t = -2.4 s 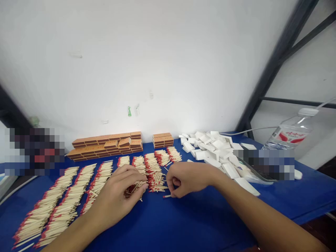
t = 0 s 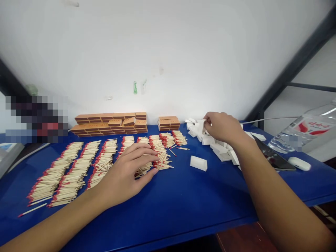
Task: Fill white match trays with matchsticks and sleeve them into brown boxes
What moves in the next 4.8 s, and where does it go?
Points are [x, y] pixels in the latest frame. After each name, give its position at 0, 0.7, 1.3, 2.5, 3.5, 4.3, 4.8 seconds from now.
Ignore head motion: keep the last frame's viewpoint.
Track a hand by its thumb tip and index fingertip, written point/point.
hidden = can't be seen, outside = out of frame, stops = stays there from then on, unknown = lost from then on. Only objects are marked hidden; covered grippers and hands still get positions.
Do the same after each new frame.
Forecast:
white match tray: [208, 130] [155, 160] [153, 153] [150, 151] [153, 157] [151, 153] [151, 153]
red-tipped matchstick: [183, 148] [183, 149] [183, 149] [181, 149] [154, 159] hidden hidden
left hand: [156, 168]/[162, 162] [157, 167]/[157, 151] [155, 160]/[147, 147] [150, 158]/[146, 145] [154, 165]/[151, 152] [150, 158]/[146, 147] [150, 159]/[146, 148]
right hand: [206, 122]/[203, 122] [158, 156]/[146, 147] [189, 149]/[194, 148] [188, 148]/[188, 150] [158, 157]/[162, 159] [176, 151]/[184, 155] [179, 151]/[180, 153]

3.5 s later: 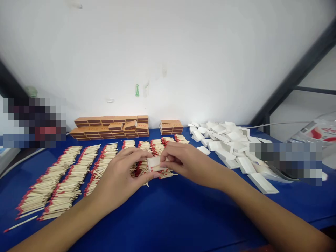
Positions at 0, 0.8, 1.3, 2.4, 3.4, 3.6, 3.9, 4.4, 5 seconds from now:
white match tray: [156, 164] [154, 159] [154, 159] [156, 164] [153, 159] [155, 164] [158, 172] [153, 159] [156, 163]
red-tipped matchstick: hidden [177, 155] [179, 157] [157, 162] hidden hidden hidden hidden hidden
left hand: [158, 173]/[154, 158] [153, 164]/[149, 153] [153, 165]/[149, 154] [157, 173]/[153, 156] [153, 167]/[148, 154] [155, 172]/[152, 157] [161, 181]/[159, 164] [153, 166]/[149, 154] [156, 171]/[152, 157]
right hand: [162, 164]/[166, 167] [180, 157]/[189, 161] [183, 157]/[185, 158] [165, 160]/[166, 164] [178, 175]/[183, 175] [175, 170]/[180, 170] [165, 173]/[167, 174] [177, 170]/[170, 165] [175, 167]/[178, 167]

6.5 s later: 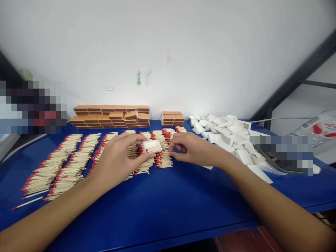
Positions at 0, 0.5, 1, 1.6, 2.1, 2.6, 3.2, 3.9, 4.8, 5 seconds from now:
white match tray: [152, 146] [152, 146] [152, 147] [156, 155] [151, 146] [152, 147] [151, 146] [152, 146] [152, 149] [156, 153]
left hand: [152, 153]/[148, 141] [152, 153]/[147, 142] [152, 155]/[147, 142] [158, 163]/[153, 148] [154, 152]/[147, 142] [154, 154]/[147, 143] [153, 153]/[146, 142] [153, 153]/[146, 142] [154, 156]/[148, 145] [157, 160]/[151, 148]
right hand: [174, 154]/[175, 155] [172, 155]/[176, 157] [173, 149]/[176, 152] [166, 154]/[166, 156] [172, 154]/[176, 155] [172, 154]/[176, 155] [174, 157]/[178, 160] [177, 159]/[180, 161] [177, 152]/[179, 153] [173, 153]/[175, 155]

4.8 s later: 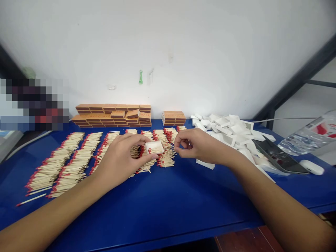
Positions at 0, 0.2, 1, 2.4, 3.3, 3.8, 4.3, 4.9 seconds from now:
right hand: [179, 151]/[181, 152] [175, 152]/[177, 154] [179, 153]/[182, 153] [170, 153]/[170, 156] [179, 156]/[181, 158] [177, 149]/[179, 152] [172, 153]/[176, 156] [175, 143]/[179, 147]

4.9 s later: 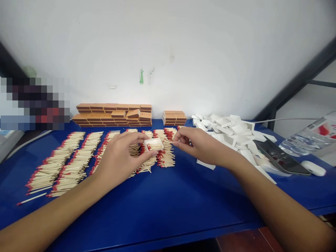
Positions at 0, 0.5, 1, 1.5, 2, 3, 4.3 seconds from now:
left hand: [156, 151]/[149, 140] [161, 155]/[154, 143] [156, 147]/[148, 136] [157, 150]/[149, 137] stops
right hand: [176, 143]/[180, 147] [169, 143]/[169, 144] [175, 150]/[177, 153] [172, 150]/[174, 152] [173, 150]/[174, 152] [176, 150]/[181, 153] [176, 152]/[178, 154]

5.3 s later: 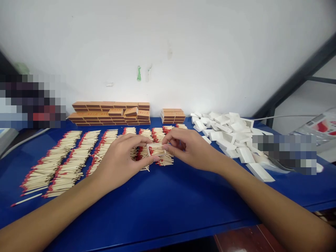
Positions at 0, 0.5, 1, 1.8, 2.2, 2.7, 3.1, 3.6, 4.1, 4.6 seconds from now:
white match tray: [155, 150] [153, 143] [154, 148] [153, 144] [153, 147] [157, 153] [151, 142] [151, 143] [157, 152] [157, 153]
left hand: [158, 157]/[152, 144] [155, 150]/[147, 140] [157, 155]/[150, 144] [156, 150]/[148, 141] [157, 152]/[149, 144] [160, 160]/[154, 147] [155, 148]/[145, 140] [155, 148]/[146, 140] [159, 159]/[153, 146] [160, 160]/[154, 148]
right hand: [165, 147]/[166, 149] [174, 152]/[178, 154] [173, 145]/[175, 147] [173, 156]/[178, 157] [173, 150]/[179, 153] [165, 151]/[167, 153] [172, 147]/[173, 148] [172, 153]/[175, 156] [166, 149]/[170, 151] [165, 151]/[167, 154]

